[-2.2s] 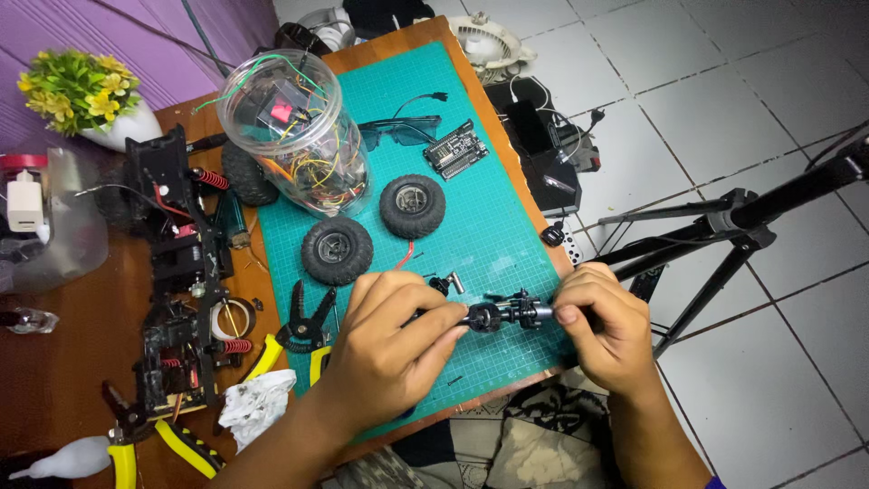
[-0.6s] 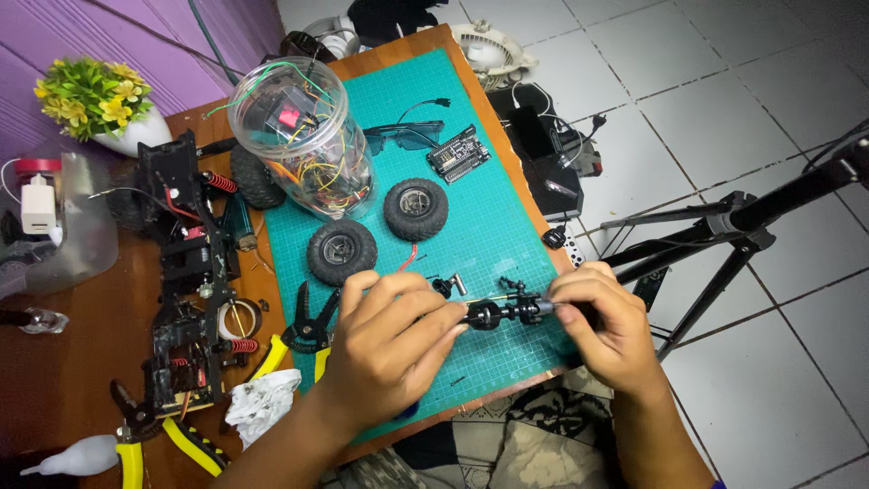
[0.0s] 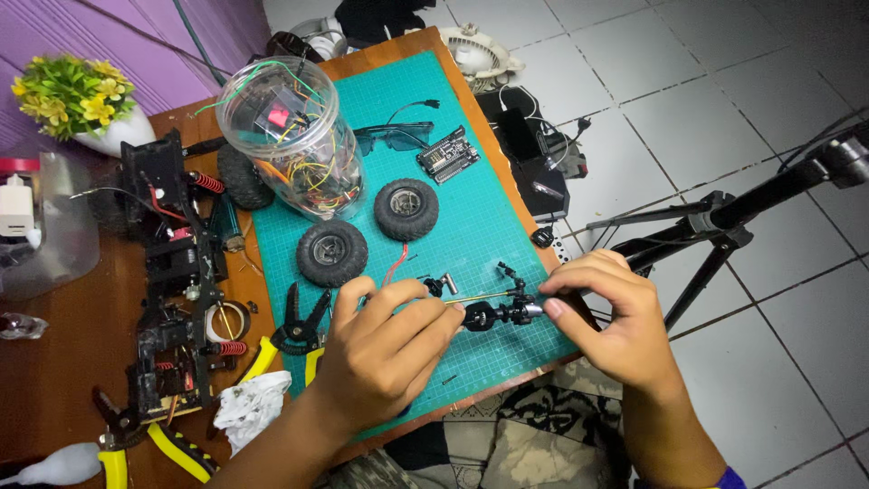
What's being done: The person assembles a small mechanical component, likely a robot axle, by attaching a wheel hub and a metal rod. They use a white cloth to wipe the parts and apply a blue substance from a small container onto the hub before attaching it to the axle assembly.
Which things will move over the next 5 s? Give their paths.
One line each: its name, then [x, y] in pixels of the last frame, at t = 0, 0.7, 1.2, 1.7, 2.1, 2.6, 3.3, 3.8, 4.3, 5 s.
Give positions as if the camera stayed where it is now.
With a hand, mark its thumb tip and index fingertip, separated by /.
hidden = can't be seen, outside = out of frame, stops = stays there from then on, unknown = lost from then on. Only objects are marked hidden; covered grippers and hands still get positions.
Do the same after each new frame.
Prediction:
black axle assembly with metal rod: [481, 316] [482, 319] [482, 319] [481, 318] [483, 319] [483, 335] [511, 341] [518, 329] [511, 348] [502, 449]
crumpled white cloth: [253, 409] [253, 409] [253, 409] [253, 409] [253, 409] [253, 409] [253, 409] [253, 409] [239, 415] [415, 471]
left hand: [450, 334]/[456, 311] [450, 336]/[458, 316] [454, 338]/[458, 314] [456, 335]/[457, 314] [455, 336]/[458, 315] [454, 349]/[459, 331] [460, 404]/[440, 320] [278, 443]/[254, 402] [241, 439]/[221, 415] outside
right hand: [552, 306]/[552, 288] [585, 272]/[584, 287] [553, 315]/[557, 303] [554, 310]/[559, 300] [555, 312]/[560, 305] [515, 374]/[541, 320] [503, 361]/[509, 328] [517, 346]/[504, 322] [518, 358]/[499, 342] [494, 472]/[485, 432]

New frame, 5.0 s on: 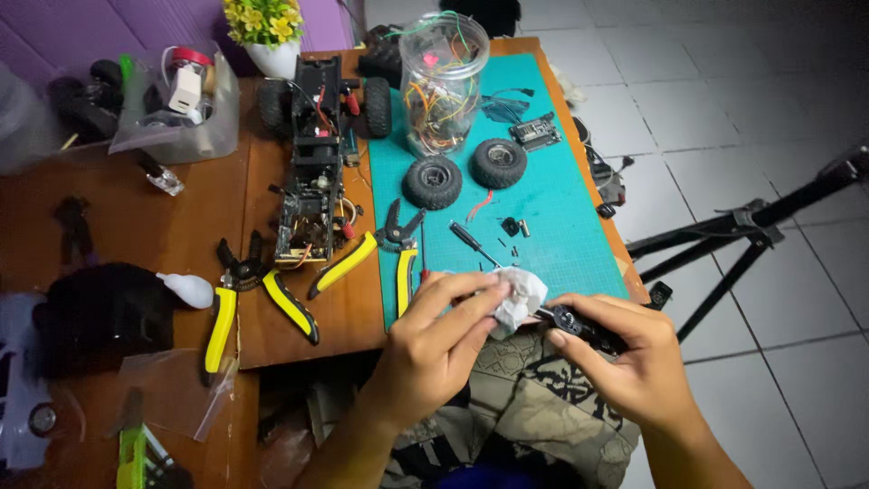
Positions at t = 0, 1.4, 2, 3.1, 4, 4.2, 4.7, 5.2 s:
black axle assembly with metal rod: [565, 321] [555, 357] [555, 334] [555, 313] [581, 300] [582, 313] [589, 310] [569, 315]
crumpled white cloth: [516, 296] [538, 345] [531, 335] [543, 331] [550, 347] [497, 318] [523, 330] [480, 291]
left hand: [488, 315]/[498, 287] [528, 391]/[552, 352] [515, 352]/[529, 326] [551, 340]/[561, 319] [545, 369]/[566, 352] [496, 329]/[512, 305] [518, 343]/[532, 321] [478, 295]/[487, 272]
right hand: [554, 336]/[552, 307] [556, 376]/[570, 341] [551, 351]/[562, 310] [560, 335]/[570, 293] [572, 309]/[596, 284] [571, 320]/[594, 293] [583, 324]/[605, 297] [578, 320]/[556, 310]

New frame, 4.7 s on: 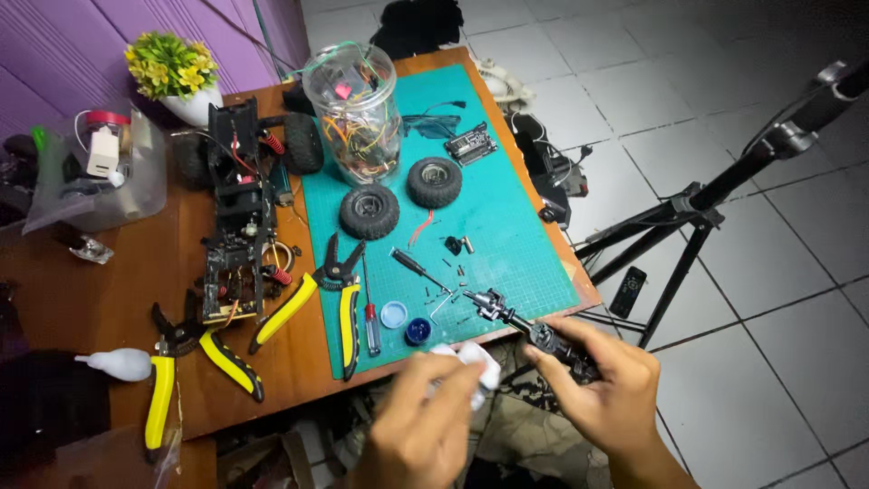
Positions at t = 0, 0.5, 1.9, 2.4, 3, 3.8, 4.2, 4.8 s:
black axle assembly with metal rod: [539, 334] [523, 337] [538, 337] [529, 324] [531, 320] [539, 316] [534, 314] [529, 285]
crumpled white cloth: [472, 367] [423, 331] [330, 322] [289, 327] stops
left hand: [465, 385]/[474, 362] [419, 342]/[422, 320] [323, 319]/[313, 306] [326, 348]/[310, 320] [517, 400]/[499, 369] [522, 379]/[509, 361] [512, 376]/[499, 350] [358, 282]/[331, 252]
right hand: [534, 349]/[552, 319] [533, 342]/[513, 332] [555, 324]/[523, 332] [550, 314]/[517, 327] [552, 316]/[519, 319] [560, 325]/[533, 313] [556, 330]/[539, 319] [539, 289]/[538, 286]

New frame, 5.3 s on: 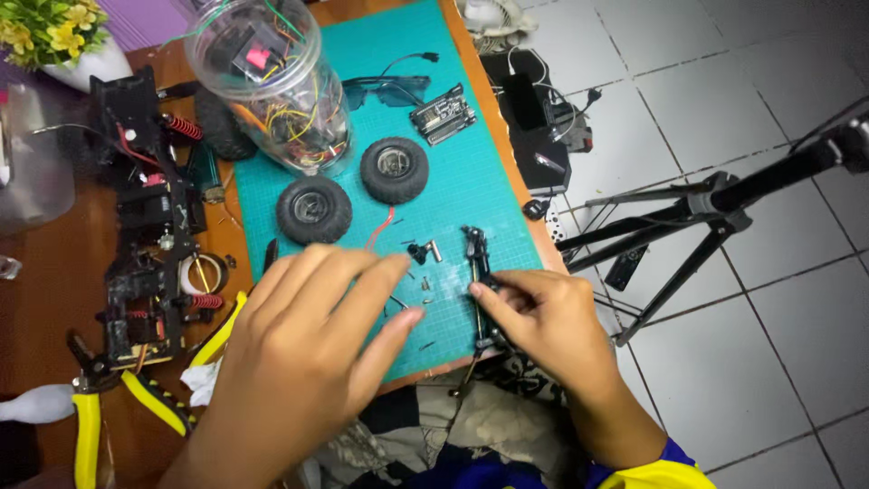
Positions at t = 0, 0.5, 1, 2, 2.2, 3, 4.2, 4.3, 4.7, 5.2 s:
crumpled white cloth: [202, 382] [202, 382] [212, 383] [470, 414] [461, 407] [404, 382] [446, 373] [441, 379] [433, 370] [442, 391]
small round black hub: [534, 209] [534, 209] [519, 220] hidden hidden [477, 352] [478, 364] [474, 363] [477, 357] [473, 364]
left hand: [409, 321]/[395, 265] [170, 429]/[133, 406] [239, 404]/[208, 381] [456, 429]/[465, 396] [449, 421]/[455, 399] [426, 380]/[409, 368] [432, 400]/[458, 360] [428, 405]/[453, 375] [436, 396]/[450, 362] [440, 405]/[441, 374]
right hand: [478, 293]/[493, 276] [525, 240]/[558, 188] [533, 222]/[544, 206] [500, 393]/[488, 356] [500, 393]/[486, 355] [495, 359]/[481, 320] [487, 373]/[478, 332] stops

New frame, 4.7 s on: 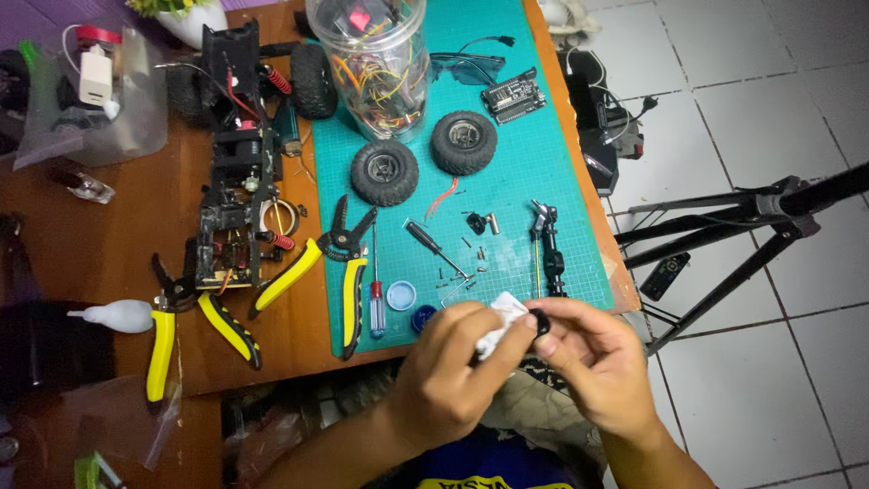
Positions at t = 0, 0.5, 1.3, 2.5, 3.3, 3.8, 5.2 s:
crumpled white cloth: [501, 323] [509, 343] [490, 370] [499, 394] [479, 392] [511, 363] [328, 309]
small round black hub: [538, 323] [535, 328] [542, 346] [531, 375] [538, 360] [540, 357] [553, 328]
left hand: [496, 354]/[518, 318] [499, 362]/[510, 327] [494, 381]/[503, 362] [496, 400]/[507, 377] [501, 387]/[491, 369] [515, 374]/[518, 357] [361, 333]/[311, 290]
right hand: [546, 345]/[535, 310] [541, 346]/[529, 309] [553, 361]/[548, 325] [541, 389]/[536, 354] [548, 381]/[546, 344] [541, 376]/[549, 341] [574, 334]/[557, 332]

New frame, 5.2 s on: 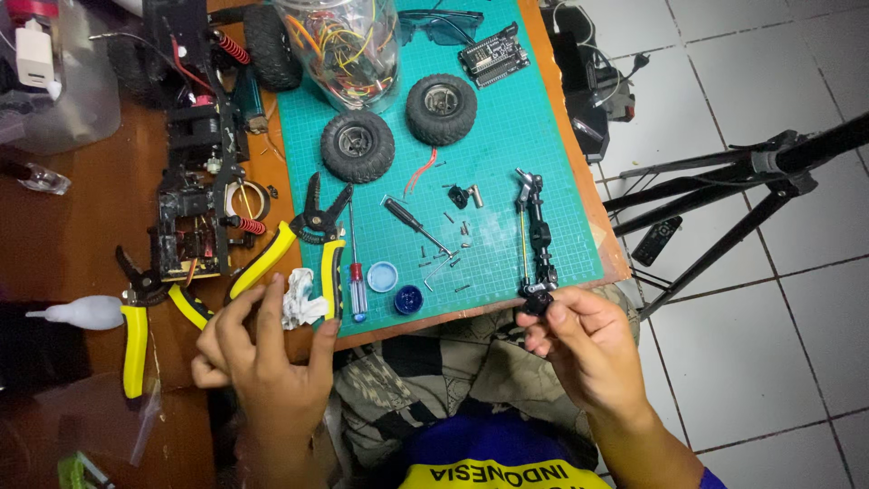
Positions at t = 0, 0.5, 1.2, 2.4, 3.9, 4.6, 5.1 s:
black axle assembly with metal rod: [538, 232] [538, 232] [538, 232] [538, 232] [538, 232] [566, 238] [552, 275]
small round black hub: [538, 302] [536, 326] [520, 315] [529, 355] [493, 348] [490, 319] hidden
left hand: [337, 322]/[278, 281] [507, 348]/[491, 323] [505, 318]/[507, 299] [515, 351]/[505, 335] [491, 374]/[494, 330] [494, 334]/[482, 295] [549, 311]/[555, 280]
right hand: [560, 307]/[543, 306] [548, 326]/[549, 306] [515, 333]/[538, 291] [544, 328]/[550, 300] [507, 279]/[551, 204] [592, 263]/[588, 222] [586, 294]/[576, 257]

